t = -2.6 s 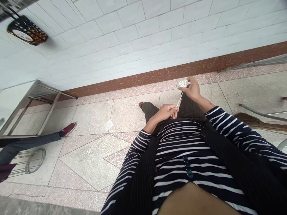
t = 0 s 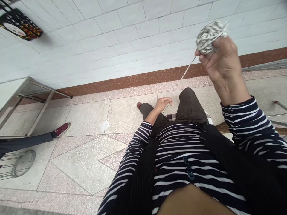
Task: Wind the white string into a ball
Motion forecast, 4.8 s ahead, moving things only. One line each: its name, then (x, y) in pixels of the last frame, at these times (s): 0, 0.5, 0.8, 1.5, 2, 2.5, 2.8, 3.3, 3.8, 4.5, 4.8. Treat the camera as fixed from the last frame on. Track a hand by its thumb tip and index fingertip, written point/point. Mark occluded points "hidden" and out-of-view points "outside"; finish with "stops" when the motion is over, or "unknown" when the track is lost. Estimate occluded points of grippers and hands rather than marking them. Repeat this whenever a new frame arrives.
ball of white string: (211, 37) (194, 51) (187, 56) (188, 68) (189, 74) (176, 105) (182, 86) (179, 98) (189, 78) (180, 95) (185, 80)
left hand: (172, 98)/(170, 103) (172, 96)/(172, 90) (179, 93)/(178, 99) (166, 93)/(165, 98) (172, 108)/(170, 114) (168, 96)/(168, 101) (171, 101)/(171, 106) (171, 98)/(172, 102) (169, 102)/(168, 107) (169, 98)/(169, 102) (174, 102)/(173, 107)
right hand: (209, 42)/(215, 37) (195, 57)/(197, 49) (186, 58)/(194, 53) unknown

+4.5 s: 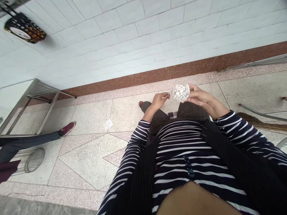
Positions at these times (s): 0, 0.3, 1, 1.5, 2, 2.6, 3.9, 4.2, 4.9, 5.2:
ball of white string: (181, 93) (186, 78) (186, 91) (200, 70) (198, 69) (207, 57) (183, 92) (184, 88) (181, 97) (183, 91)
left hand: (169, 96)/(170, 100) (174, 100)/(174, 105) (171, 99)/(171, 102) (163, 100)/(164, 101) (168, 98)/(169, 92) (165, 98)/(167, 100) (167, 96)/(166, 103) (171, 96)/(172, 101) (172, 103)/(172, 108) (176, 110)/(174, 116)
right hand: (182, 96)/(180, 88) (181, 84)/(187, 77) (187, 93)/(183, 87) (201, 75)/(199, 66) (198, 74)/(198, 63) (203, 66)/(206, 49) (181, 97)/(183, 89) (184, 94)/(182, 83) (180, 100)/(182, 95) (180, 91)/(184, 89)

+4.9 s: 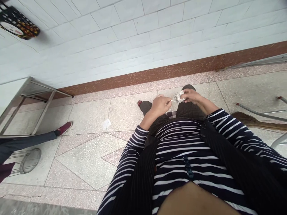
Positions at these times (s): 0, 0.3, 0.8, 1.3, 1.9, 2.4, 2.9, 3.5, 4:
ball of white string: (180, 96) (182, 90) (175, 103) (178, 95) (196, 73) (179, 82) (178, 82) (184, 72) (174, 105)
left hand: (172, 102)/(171, 107) (176, 110)/(173, 116) (170, 95)/(171, 97) (163, 96)/(166, 97) (163, 100)/(165, 102) (180, 98)/(181, 95) (181, 98)/(181, 99) (178, 104)/(177, 110) (170, 92)/(169, 97)
right hand: (179, 99)/(181, 94) (180, 90)/(184, 88) (178, 104)/(175, 99) (182, 100)/(175, 88) (195, 80)/(193, 63) (177, 90)/(178, 76) (177, 90)/(177, 76) (180, 81)/(185, 70) (176, 110)/(173, 101)

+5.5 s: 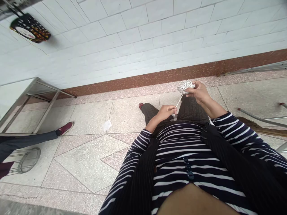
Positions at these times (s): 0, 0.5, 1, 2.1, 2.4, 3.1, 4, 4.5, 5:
ball of white string: (186, 87) (177, 112) (176, 111) (174, 99) (178, 92) (176, 98) (179, 96) (175, 99) (181, 92)
left hand: (177, 109)/(176, 114) (174, 106)/(176, 107) (166, 103)/(169, 103) (165, 96)/(168, 94) (167, 102)/(170, 103) (172, 102)/(171, 106) (170, 98)/(170, 98) (163, 96)/(165, 97) (159, 95)/(161, 97)
right hand: (182, 91)/(188, 85) (179, 113)/(176, 109) (181, 113)/(176, 108) (179, 102)/(177, 94) (179, 95)/(180, 89) (175, 104)/(176, 96) (183, 100)/(177, 93) (180, 102)/(170, 92) (185, 101)/(174, 83)

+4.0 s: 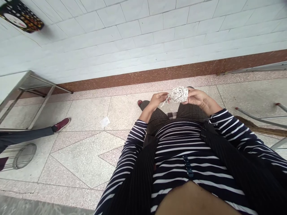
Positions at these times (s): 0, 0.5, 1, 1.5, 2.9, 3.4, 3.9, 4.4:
ball of white string: (179, 94) (175, 97) (182, 91) (205, 70) (207, 51) (185, 69) (189, 69) (172, 76)
left hand: (170, 96)/(170, 96) (163, 94)/(164, 95) (159, 93)/(161, 95) (159, 99)/(161, 99) (161, 106)/(162, 107) (177, 97)/(177, 103) (164, 101)/(166, 106) (173, 81)/(173, 81)
right hand: (184, 98)/(178, 92) (180, 101)/(171, 90) (187, 99)/(176, 80) (199, 90)/(195, 60) (200, 65)/(208, 43) (180, 82)/(188, 62) (188, 73)/(195, 61) (171, 83)/(173, 67)

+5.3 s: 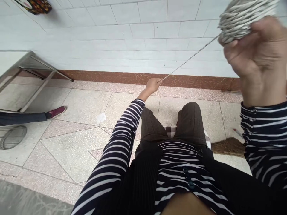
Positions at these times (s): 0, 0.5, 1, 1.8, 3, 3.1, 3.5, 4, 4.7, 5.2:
ball of white string: hidden hidden (221, 69) (183, 94) (181, 88) (182, 85) (174, 105) (184, 87) (182, 79) (180, 73)
left hand: (161, 81)/(161, 86) (156, 25)/(156, 31) outside/(162, 10) (181, 101)/(181, 97) (173, 106)/(173, 113) (172, 107)/(170, 113) (167, 98)/(165, 103) (168, 96)/(169, 101) (165, 94)/(166, 96) (174, 87)/(177, 86)

